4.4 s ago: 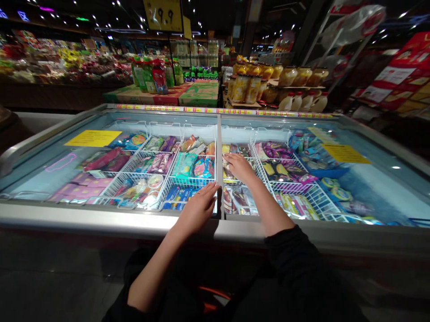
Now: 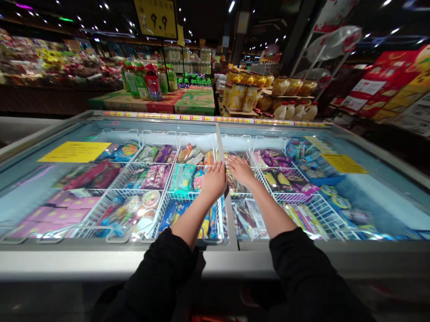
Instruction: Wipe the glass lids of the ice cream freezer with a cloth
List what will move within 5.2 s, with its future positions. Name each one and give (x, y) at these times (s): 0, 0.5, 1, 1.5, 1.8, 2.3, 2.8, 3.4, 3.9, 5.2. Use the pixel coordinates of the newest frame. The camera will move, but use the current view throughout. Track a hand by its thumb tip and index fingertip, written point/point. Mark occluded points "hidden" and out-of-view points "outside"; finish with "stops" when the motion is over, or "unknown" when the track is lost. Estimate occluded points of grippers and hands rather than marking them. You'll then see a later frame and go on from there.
small pale wiping cloth: (230, 161) (229, 161) (230, 158) (231, 156) (229, 157) (227, 153) (233, 148) (226, 145) stops
right hand: (230, 166)/(224, 159) (229, 161)/(224, 155) (230, 158)/(226, 153) (231, 155)/(226, 152) (227, 159)/(221, 155) (227, 155)/(221, 149) (230, 148)/(227, 144) (226, 146)/(222, 142) stops

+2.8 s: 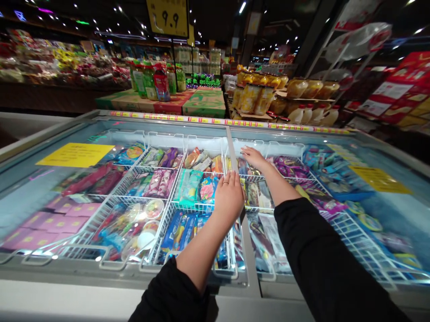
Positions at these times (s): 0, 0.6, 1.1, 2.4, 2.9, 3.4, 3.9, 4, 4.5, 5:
small pale wiping cloth: (245, 155) (237, 152) (238, 151) (236, 150) (236, 151) (237, 151) (239, 150) (237, 149) (238, 151) (246, 154)
left hand: (240, 187)/(238, 174) (239, 186)/(237, 174) (239, 187)/(237, 174) (238, 189)/(238, 174) (238, 187)/(239, 174) (235, 183)/(235, 171) stops
right hand: (242, 155)/(238, 149) (237, 152)/(233, 147) (238, 150)/(234, 145) (237, 151)/(231, 146) (236, 151)/(229, 146) (239, 152)/(233, 147) (241, 149)/(235, 144) (239, 149)/(232, 144) (241, 150)/(235, 145) (244, 152)/(240, 148)

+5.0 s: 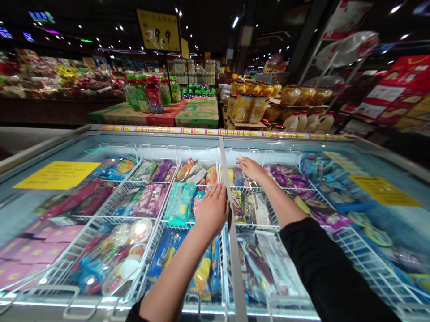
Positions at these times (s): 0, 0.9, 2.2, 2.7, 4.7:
small pale wiping cloth: (241, 165) (229, 158) (236, 152) (235, 151) (234, 142)
left hand: (225, 199)/(224, 186) (225, 173)/(225, 164) stops
right hand: (239, 163)/(234, 159) (229, 157)/(223, 155) (235, 154)/(229, 152) (233, 151)/(228, 148) (229, 141)/(228, 139)

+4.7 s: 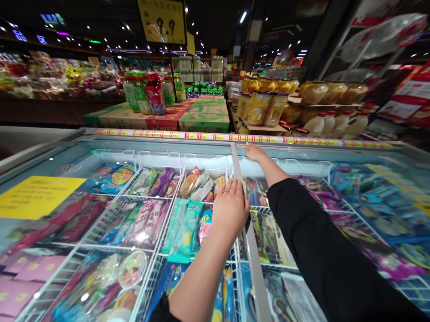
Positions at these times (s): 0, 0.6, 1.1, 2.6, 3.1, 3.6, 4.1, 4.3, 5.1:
small pale wiping cloth: (247, 148) (248, 149) (255, 149) (262, 170) (273, 183) (282, 199) (288, 221) (275, 237) outside
left hand: (243, 196)/(241, 181) (242, 196)/(242, 182) (246, 196)/(248, 183) (245, 195)/(245, 182) (245, 208)/(246, 197) (259, 292)/(258, 255) (259, 288)/(257, 252) (257, 286)/(257, 251) outside/(267, 296)
right hand: (241, 147)/(239, 145) (245, 148)/(243, 145) (252, 150)/(250, 146) (261, 171)/(254, 165) (274, 185)/(264, 176) (283, 202)/(272, 190) (288, 231)/(271, 214) (280, 251)/(262, 231) outside/(307, 306)

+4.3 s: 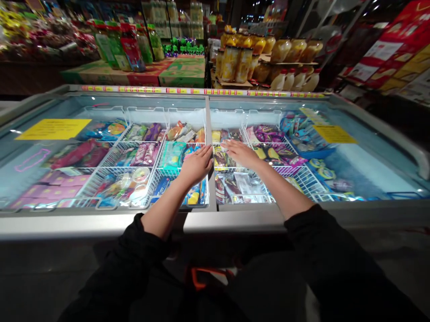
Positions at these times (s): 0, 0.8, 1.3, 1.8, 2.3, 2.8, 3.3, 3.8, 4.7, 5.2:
small pale wiping cloth: (226, 146) (248, 171) (249, 193) (234, 219) (238, 213) (263, 216) (285, 213) (291, 213) (252, 217) (250, 216)
left hand: (211, 160)/(213, 148) (213, 176)/(215, 162) (218, 191)/(220, 178) (218, 194)/(224, 183) (220, 204)/(228, 191) (219, 204)/(227, 191) (218, 203)/(226, 190) (218, 203)/(225, 190) (220, 205)/(227, 194) (220, 205)/(228, 194)
right hand: (228, 152)/(220, 145) (247, 175)/(235, 166) (250, 201)/(237, 192) (234, 230)/(221, 216) (234, 225)/(223, 211) (251, 225)/(242, 206) (275, 221)/(269, 206) (280, 223)/(275, 205) (247, 231)/(237, 217) (246, 230)/(238, 213)

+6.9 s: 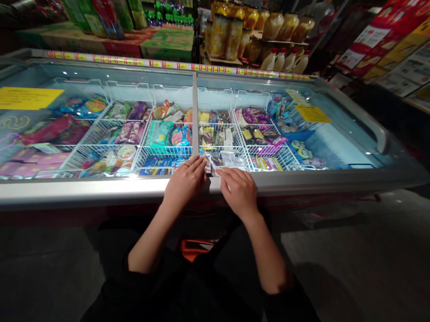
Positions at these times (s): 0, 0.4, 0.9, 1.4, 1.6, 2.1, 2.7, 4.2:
small pale wiping cloth: (225, 172) (216, 166) (223, 153) (227, 149) (234, 147) (236, 153) (234, 160) (221, 136)
left hand: (202, 173)/(211, 163) (205, 173)/(210, 163) (203, 172)/(209, 162) (204, 171)/(208, 158) (221, 164)/(222, 148) (238, 164)/(243, 151) (230, 168)/(234, 155) (228, 137)/(224, 125)
right hand: (226, 178)/(217, 171) (220, 176)/(209, 169) (223, 163)/(218, 147) (225, 157)/(218, 143) (233, 130)/(226, 119) (243, 127)/(239, 120) (246, 126)/(253, 119) (246, 122)/(244, 117)

